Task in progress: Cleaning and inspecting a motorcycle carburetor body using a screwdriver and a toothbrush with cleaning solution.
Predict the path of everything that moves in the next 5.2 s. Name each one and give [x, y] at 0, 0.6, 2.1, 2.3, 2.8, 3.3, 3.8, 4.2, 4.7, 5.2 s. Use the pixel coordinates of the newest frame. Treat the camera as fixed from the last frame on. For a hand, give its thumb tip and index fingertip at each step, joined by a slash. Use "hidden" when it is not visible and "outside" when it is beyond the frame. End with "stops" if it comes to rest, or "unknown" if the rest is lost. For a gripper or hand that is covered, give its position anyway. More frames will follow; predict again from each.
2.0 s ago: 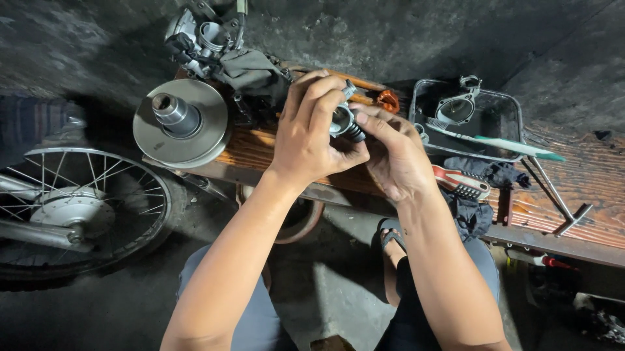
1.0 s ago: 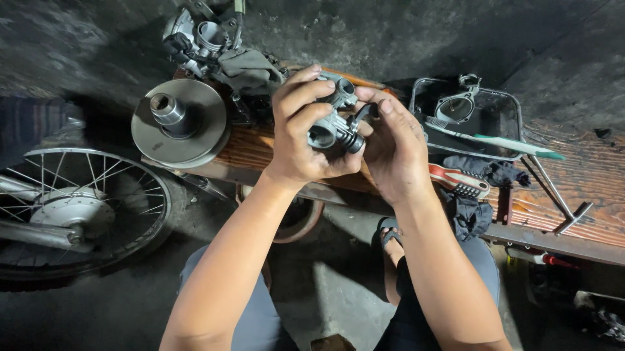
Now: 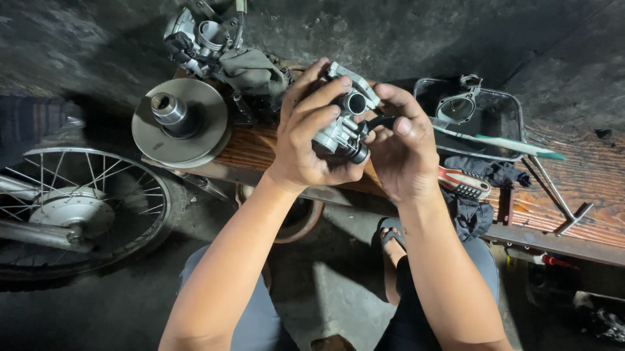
silver carburetor body: [346, 117] [349, 121] [365, 122] [365, 123] [358, 134] [359, 137] [363, 141] [331, 104] [346, 103] [345, 106]
left hand: [362, 164]/[334, 112] [365, 173]/[338, 126] [383, 138]/[365, 103] [389, 140]/[365, 102] [378, 188]/[352, 128] [390, 169]/[355, 131] [393, 189]/[360, 149] [353, 130]/[316, 91] [342, 115]/[338, 90] [346, 121]/[339, 94]
right hand: [399, 123]/[380, 91] [399, 124]/[380, 89] [385, 111]/[376, 116] [384, 112]/[368, 116] [390, 116]/[370, 104] [378, 123]/[371, 101] [391, 126]/[370, 102] [374, 124]/[351, 101] [355, 137]/[368, 92] [362, 134]/[369, 98]

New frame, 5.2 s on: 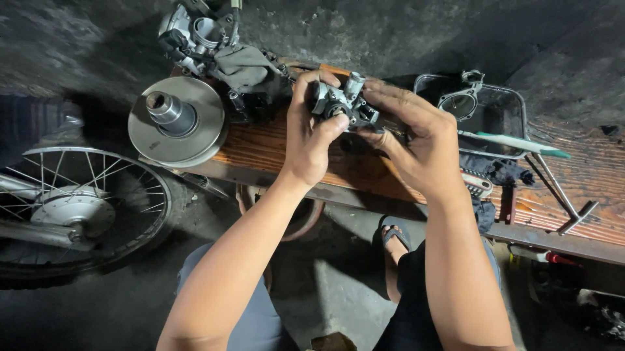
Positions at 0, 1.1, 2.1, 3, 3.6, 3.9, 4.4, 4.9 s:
left hand: [342, 118]/[336, 90] [358, 130]/[338, 86] [372, 115]/[339, 70] [380, 123]/[341, 76] [378, 121]/[338, 75] [376, 118]/[335, 74] [370, 113]/[327, 72] [375, 117]/[341, 77]
right hand: [359, 131]/[366, 94] [365, 129]/[370, 101] [366, 127]/[378, 78] [379, 114]/[380, 85] [379, 117]/[382, 80] [377, 116]/[382, 79] [393, 111]/[384, 78] [382, 108]/[386, 108]

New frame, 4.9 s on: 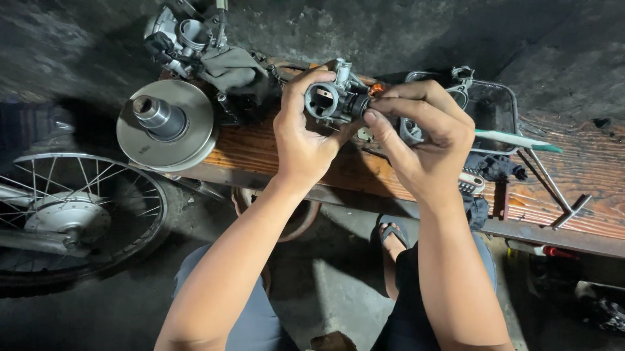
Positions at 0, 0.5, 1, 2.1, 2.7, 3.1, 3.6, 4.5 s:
silver carburetor body: [336, 98] [334, 98] [333, 99] [338, 122] [340, 110] [336, 99] [325, 110] [327, 108]
left hand: [365, 116]/[329, 77] [363, 117]/[328, 77] [362, 117]/[327, 78] [365, 149]/[335, 98] [364, 134]/[337, 92] [350, 120]/[329, 73] [351, 135]/[324, 89] [350, 131]/[321, 61]
right hand: [370, 108]/[375, 108] [369, 108]/[369, 108] [366, 112]/[366, 111] [359, 148]/[365, 135] [354, 133]/[372, 126] [362, 136]/[374, 83] [352, 151]/[356, 102] [351, 146]/[354, 104]

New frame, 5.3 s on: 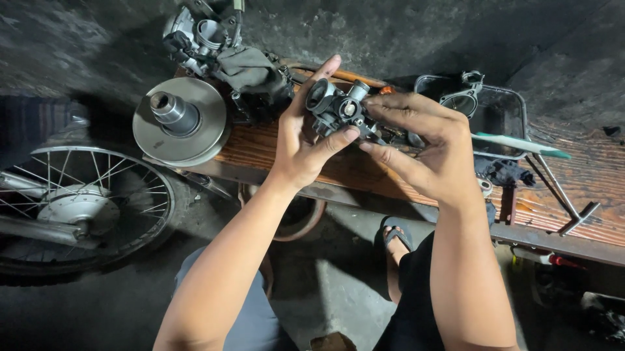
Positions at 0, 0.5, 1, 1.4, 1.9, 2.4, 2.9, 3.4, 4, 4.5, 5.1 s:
left hand: [354, 130]/[334, 64] [349, 132]/[339, 63] [342, 131]/[342, 70] [345, 140]/[348, 83] [352, 146]/[346, 91] [357, 147]/[341, 90] [359, 143]/[340, 87] [345, 126]/[342, 86] [343, 128]/[336, 88] [346, 128]/[336, 88] [316, 127]/[328, 90]
right hand: [363, 146]/[367, 109] [368, 149]/[371, 120] [367, 143]/[368, 117] [379, 140]/[373, 122] [378, 137]/[371, 122] [376, 132]/[371, 114] [375, 128]/[372, 111] [351, 154]/[374, 95] [348, 156]/[373, 113] [354, 152]/[374, 126] [360, 157]/[355, 137]

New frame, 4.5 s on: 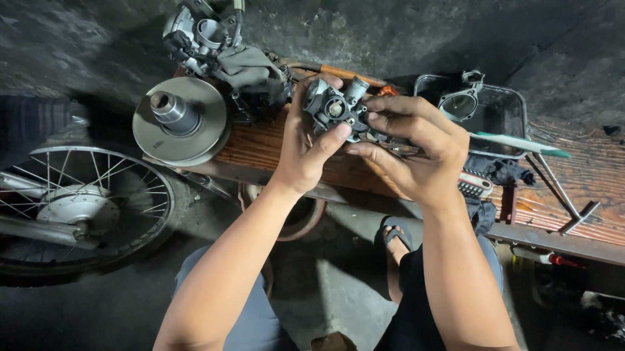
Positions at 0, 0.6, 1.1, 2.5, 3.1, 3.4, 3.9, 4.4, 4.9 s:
left hand: [346, 127]/[336, 88] [316, 126]/[328, 90] [319, 117]/[318, 87] [327, 108]/[335, 87] [331, 109]/[336, 87] [328, 106]/[333, 84] [336, 110]/[335, 87] [340, 121]/[337, 95] [325, 117]/[323, 92]
right hand: [354, 152]/[374, 126] [360, 156]/[355, 137] [355, 148]/[368, 125] [360, 122]/[366, 121] [363, 122]/[367, 124] [365, 120]/[369, 121] [365, 124]/[372, 119] [370, 131]/[372, 133] [371, 132]/[380, 136]

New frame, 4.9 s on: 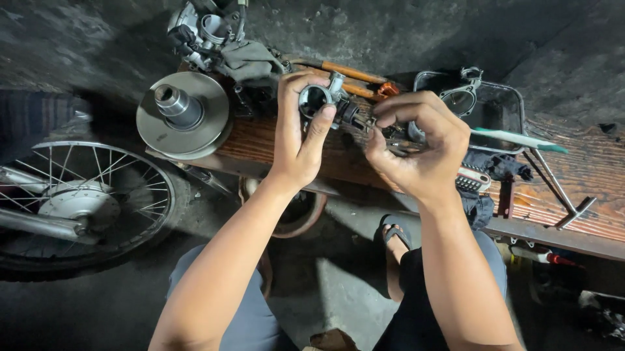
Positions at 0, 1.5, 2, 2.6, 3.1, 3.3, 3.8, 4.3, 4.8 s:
silver carburetor body: [328, 101] [332, 101] [332, 95] [314, 81] [328, 81] [328, 77] [331, 90] [336, 99] [343, 102]
thin metal throttle shaft: [369, 120] [360, 127] [362, 117] [370, 93] [369, 114] [344, 121] hidden hidden hidden
green and white toothbrush: [501, 135] [501, 135] [501, 135] [501, 135] [501, 135] [501, 135] [501, 135] [501, 135] [491, 127]
left hand: [327, 108]/[325, 85] [323, 112]/[327, 86] [327, 110]/[324, 82] [310, 90]/[304, 71] [305, 79]/[314, 68] [303, 68]/[317, 59] [334, 95]/[324, 75] [347, 111]/[323, 98] [361, 119]/[326, 75]
right hand: [372, 123]/[381, 127] [352, 133]/[370, 120] [351, 124]/[367, 113] [394, 99]/[403, 93] [383, 97]/[388, 94] [365, 111]/[367, 107] [336, 128]/[341, 123] [382, 125]/[384, 119] [499, 136]/[498, 124]

